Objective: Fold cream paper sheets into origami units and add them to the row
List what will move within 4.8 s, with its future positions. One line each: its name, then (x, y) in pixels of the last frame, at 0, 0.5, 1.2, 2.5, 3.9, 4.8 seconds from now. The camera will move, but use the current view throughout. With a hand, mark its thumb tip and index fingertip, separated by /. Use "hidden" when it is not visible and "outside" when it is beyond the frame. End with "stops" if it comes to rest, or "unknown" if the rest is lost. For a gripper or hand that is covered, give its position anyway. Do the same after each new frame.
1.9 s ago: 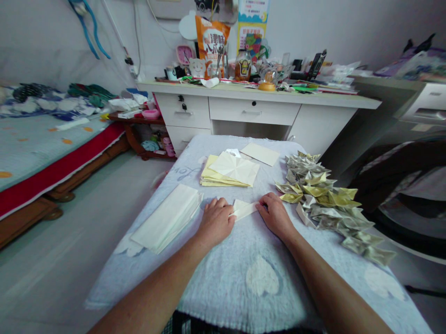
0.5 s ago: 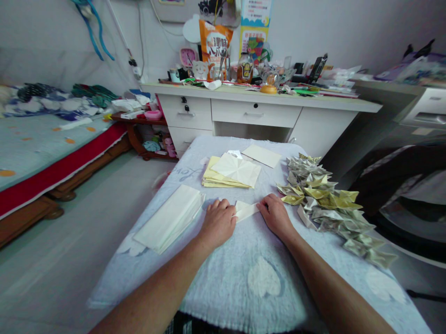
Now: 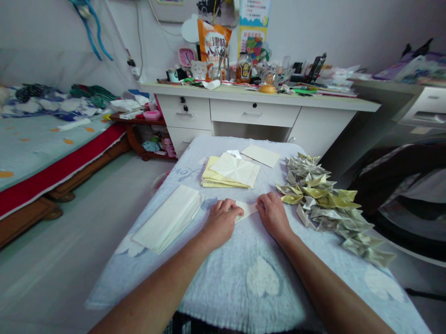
left hand: (232, 219)/(243, 216) (230, 221)/(237, 219) (230, 222)/(233, 219) (241, 224)/(241, 214) (238, 216)/(244, 196) (239, 212)/(243, 200)
right hand: (259, 204)/(258, 205) (248, 213)/(252, 211) (242, 215)/(254, 205) (261, 222)/(249, 205) (247, 210)/(247, 205) (252, 216)/(247, 206)

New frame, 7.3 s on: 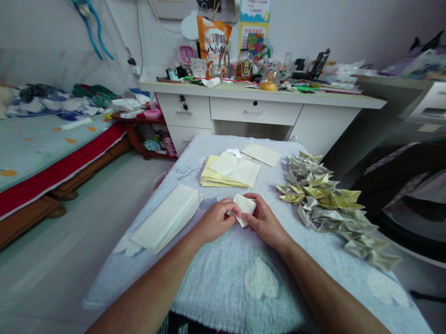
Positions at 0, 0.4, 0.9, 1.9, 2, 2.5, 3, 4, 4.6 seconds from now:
folded cream paper piece: (243, 207) (244, 208) (244, 209) (245, 206) (246, 209) (240, 212) (241, 214) (238, 219) (237, 222)
left hand: (235, 217)/(240, 219) (235, 220)/(239, 221) (237, 222)/(239, 221) (237, 223)/(248, 211) (239, 220)/(248, 214) (240, 210)/(241, 205) (238, 207)/(241, 202) (240, 217)/(243, 205) (239, 217)/(240, 214)
right hand: (240, 215)/(245, 199) (238, 217)/(245, 194) (238, 222)/(246, 191) (247, 208)/(248, 195) (248, 207)/(247, 195) (244, 212)/(242, 201) (242, 216)/(244, 204) (247, 217)/(240, 207) (244, 214)/(245, 216)

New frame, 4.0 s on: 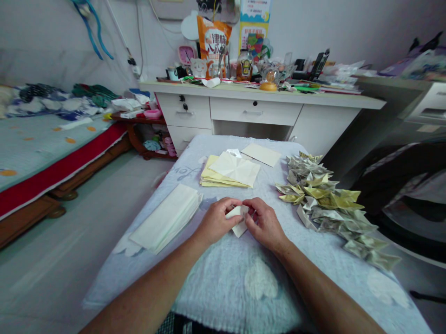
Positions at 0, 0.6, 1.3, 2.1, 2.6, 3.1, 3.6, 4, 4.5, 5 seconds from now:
folded cream paper piece: (238, 219) (237, 222) (238, 224) (242, 226) (244, 227) (242, 221) (245, 229) (244, 222) (245, 221) (238, 219)
left hand: (240, 217)/(243, 205) (239, 217)/(240, 214) (238, 211)/(235, 214) (244, 212)/(241, 218) (246, 212)/(245, 215) (243, 211)/(240, 211) (246, 216)/(237, 222) (243, 212)/(236, 218) (245, 213)/(234, 220) (236, 204)/(233, 211)
right hand: (247, 217)/(240, 207) (244, 214)/(245, 216) (243, 213)/(244, 211) (243, 212)/(245, 210) (243, 211)/(246, 210) (241, 213)/(243, 216) (244, 210)/(246, 218) stops

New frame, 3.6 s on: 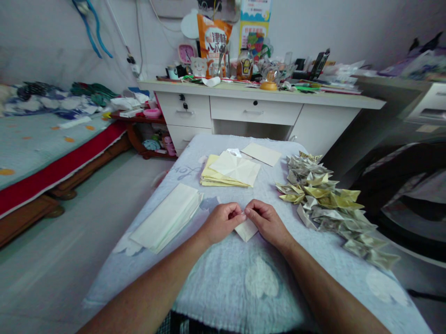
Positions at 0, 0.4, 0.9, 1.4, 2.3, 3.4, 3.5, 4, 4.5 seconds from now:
folded cream paper piece: (245, 228) (245, 222) (246, 221) (238, 218) (238, 214) (236, 204) (244, 206) (241, 212) (240, 217)
left hand: (247, 216)/(238, 221) (244, 212)/(237, 217) (245, 212)/(234, 219) (237, 204)/(233, 211) (238, 202)/(237, 211) (234, 200)/(238, 202) (240, 207)/(244, 206) (233, 212)/(244, 210) (233, 220)/(240, 220)
right hand: (244, 210)/(247, 217) (244, 209)/(247, 217) (246, 208)/(250, 219) (245, 208)/(249, 220) (241, 214)/(244, 219) (247, 212)/(250, 209) (249, 212)/(249, 203) (251, 213)/(245, 210) (251, 220)/(243, 216)

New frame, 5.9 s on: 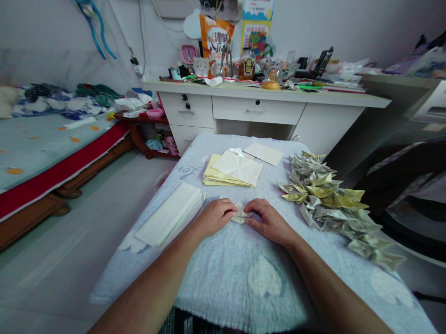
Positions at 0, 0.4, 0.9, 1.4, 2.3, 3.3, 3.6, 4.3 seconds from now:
left hand: (235, 212)/(238, 218) (234, 215)/(235, 218) (232, 216)/(231, 216) (231, 211)/(230, 214) (232, 212)/(243, 210) (237, 212)/(239, 212) (240, 213)/(238, 211) (236, 213)/(234, 208)
right hand: (245, 220)/(244, 216) (246, 216)/(245, 219) (247, 211)/(247, 215) (248, 209)/(249, 214) (246, 209)/(249, 213) (252, 209)/(254, 208) (248, 211)/(252, 203) (248, 212)/(251, 203)

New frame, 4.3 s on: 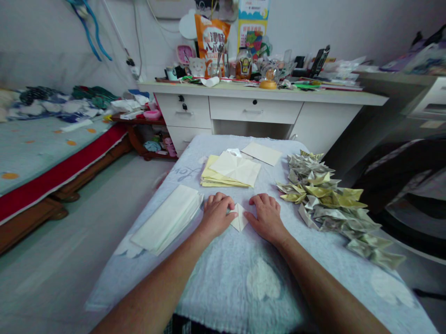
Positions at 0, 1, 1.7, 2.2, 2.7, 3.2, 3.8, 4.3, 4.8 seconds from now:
folded cream paper piece: (239, 218) (239, 217) (240, 212) (244, 208) (249, 208) (243, 210) (241, 210) stops
left hand: (235, 214)/(232, 209) (236, 209)/(238, 201) (237, 208)/(236, 205) (239, 209)/(239, 205) (240, 212)/(243, 205) (231, 215)/(240, 211) (236, 217)/(237, 219) (235, 215)/(236, 217) (235, 210)/(235, 216)
right hand: (246, 213)/(250, 204) (245, 215)/(247, 209) (243, 211)/(245, 209) (245, 211)/(245, 212) (255, 212)/(251, 208) (254, 217)/(246, 213) (249, 215)/(244, 215) (245, 212)/(245, 215) (246, 210)/(246, 211)

